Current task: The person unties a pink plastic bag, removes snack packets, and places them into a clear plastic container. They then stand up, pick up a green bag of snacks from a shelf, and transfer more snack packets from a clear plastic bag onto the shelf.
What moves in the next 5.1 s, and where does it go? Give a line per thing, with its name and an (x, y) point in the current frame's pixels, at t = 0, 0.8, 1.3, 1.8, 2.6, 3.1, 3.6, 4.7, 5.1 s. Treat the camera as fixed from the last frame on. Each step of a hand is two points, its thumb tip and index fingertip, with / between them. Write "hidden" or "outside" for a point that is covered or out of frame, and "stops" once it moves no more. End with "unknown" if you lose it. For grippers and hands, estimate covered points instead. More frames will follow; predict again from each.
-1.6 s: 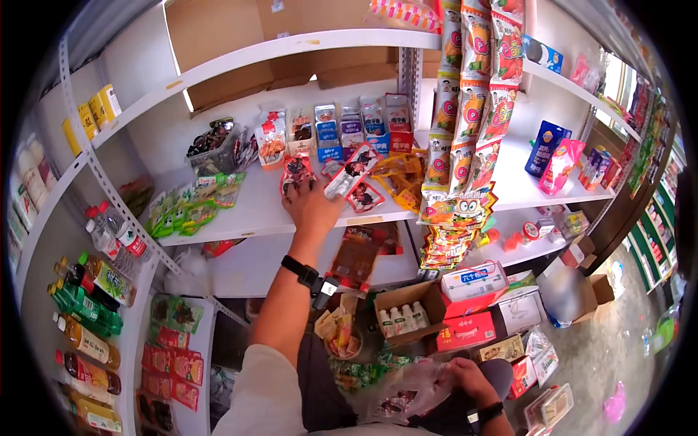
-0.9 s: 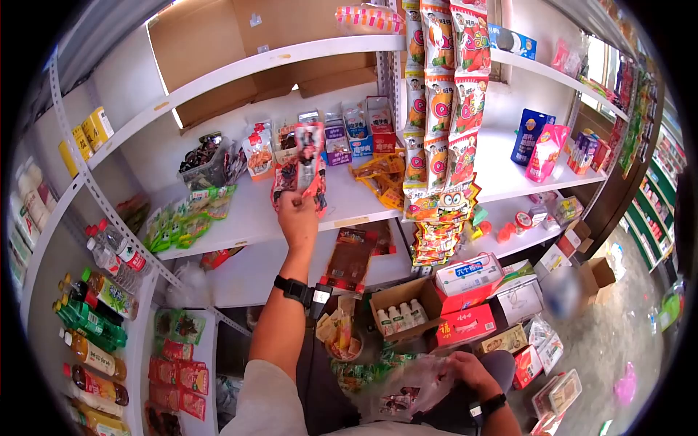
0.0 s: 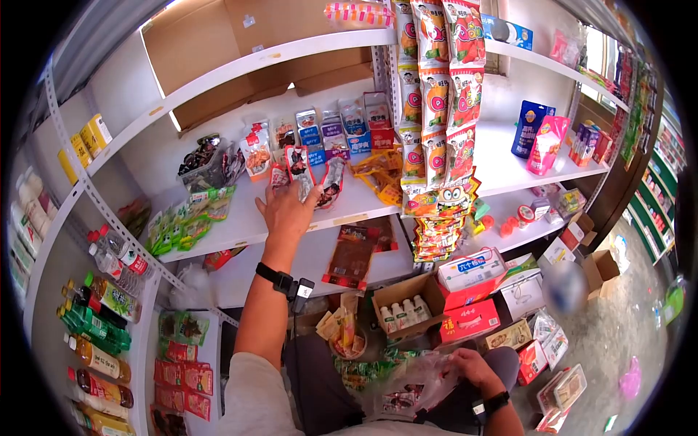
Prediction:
translucent plastic bag: (410, 386) (412, 385) (419, 382) (434, 373) (441, 372) (421, 384) (428, 378) (395, 402) (375, 401)
long red and silver snack packet: (300, 173) (306, 184) (319, 198) stops
small red and black snack packet: hidden hidden hidden (417, 389) (407, 385) (275, 172) (288, 184) stops
left hand: (321, 193)/(298, 182) (311, 207)/(288, 185) (415, 363)/(418, 363) (452, 382)/(457, 382) (410, 372)/(412, 362) (282, 185)/(283, 164) (349, 292)/(361, 278) (316, 409)/(308, 392) (315, 397)/(304, 380)
right hand: (451, 358)/(450, 364) (454, 356)/(450, 364) (458, 357)/(455, 361) (476, 363)/(471, 367) (469, 354)/(466, 360) (460, 354)/(458, 359) (466, 354)/(462, 358) (475, 375)/(470, 379) (456, 392)/(452, 397)

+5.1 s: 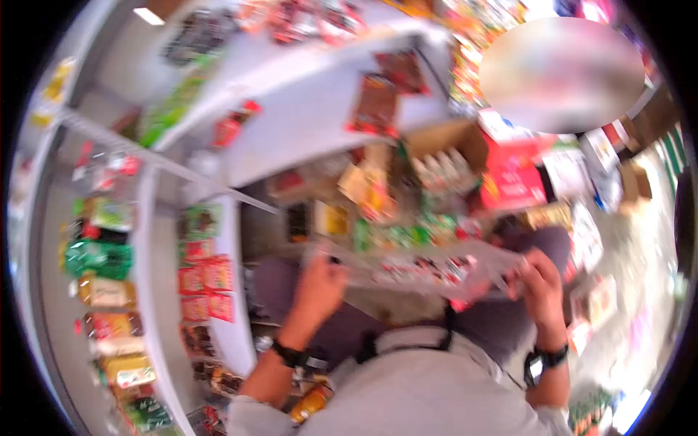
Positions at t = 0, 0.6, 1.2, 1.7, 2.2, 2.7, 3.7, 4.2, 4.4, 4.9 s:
translucent plastic bag: (420, 270) (419, 277) (427, 272) (429, 270) (428, 270) (424, 272) (440, 268) (429, 273) (440, 258) (458, 254)
left hand: (342, 270)/(327, 248) (424, 299)/(426, 293) (398, 293)/(393, 293) (415, 289)/(412, 292) (412, 291)/(408, 294) (410, 294)/(405, 294) (374, 263)/(370, 234) (353, 254)/(352, 268) (379, 269)/(388, 270) (460, 242)/(471, 237)
right hand: (525, 262)/(519, 270) (503, 247)/(500, 256) (508, 255)/(504, 262) (499, 244)/(494, 253) (501, 237)/(498, 246) (492, 248)/(492, 249) (505, 243)/(498, 239) (512, 259)/(506, 258) (511, 260)/(506, 256) (482, 300)/(524, 205)

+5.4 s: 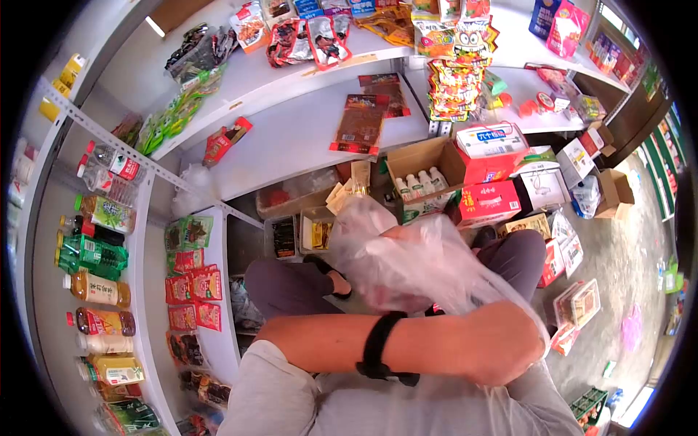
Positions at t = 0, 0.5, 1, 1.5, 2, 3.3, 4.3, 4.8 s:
translucent plastic bag: (409, 262) (460, 229) (401, 218) (375, 200) (417, 239) (418, 264) (415, 256) (413, 249)
left hand: (517, 363)/(512, 353) (395, 285)/(365, 206) (376, 256)/(372, 236) (337, 240)/(341, 229) (385, 252)/(381, 238) (366, 235)/(357, 214) (393, 269)/(391, 260) (395, 255)/(396, 250)
right hand: (410, 281)/(419, 234) (410, 232)/(406, 214) (365, 249)/(365, 227) (398, 255)/(384, 266) (450, 221)/(436, 209) (474, 276)/(467, 266) (478, 263)/(472, 258) (474, 251)/(467, 245)

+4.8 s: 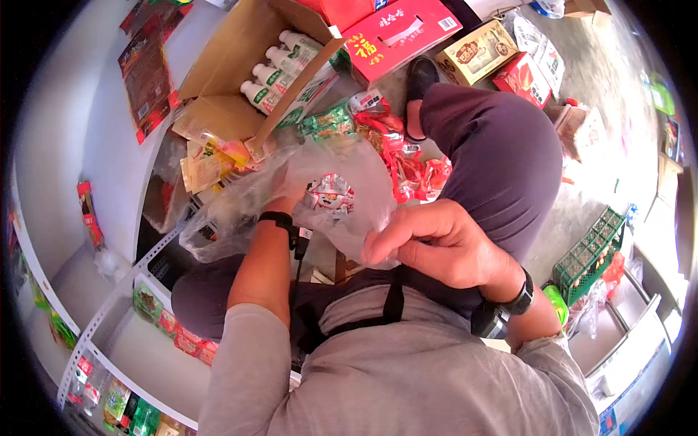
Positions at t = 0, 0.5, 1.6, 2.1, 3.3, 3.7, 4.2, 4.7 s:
translucent plastic bag: (311, 198) (306, 195) (305, 215) (301, 290) (277, 285) (304, 292) (284, 284) (276, 271)
white snack packet with red edges: hidden hidden (328, 210) (212, 329) hidden hidden hidden hidden
left hand: (307, 177)/(305, 166) (302, 196)/(302, 173) (305, 217)/(302, 216) (200, 364)/(198, 340) (53, 338)/(40, 325) (226, 306)/(188, 273) unknown
right hand: (398, 250)/(376, 259) (389, 246)/(367, 251) (374, 253)/(353, 256) (365, 250)/(344, 254) (379, 250)/(361, 252) (372, 251)/(358, 252) (387, 253)/(374, 252) (383, 236)/(366, 238)

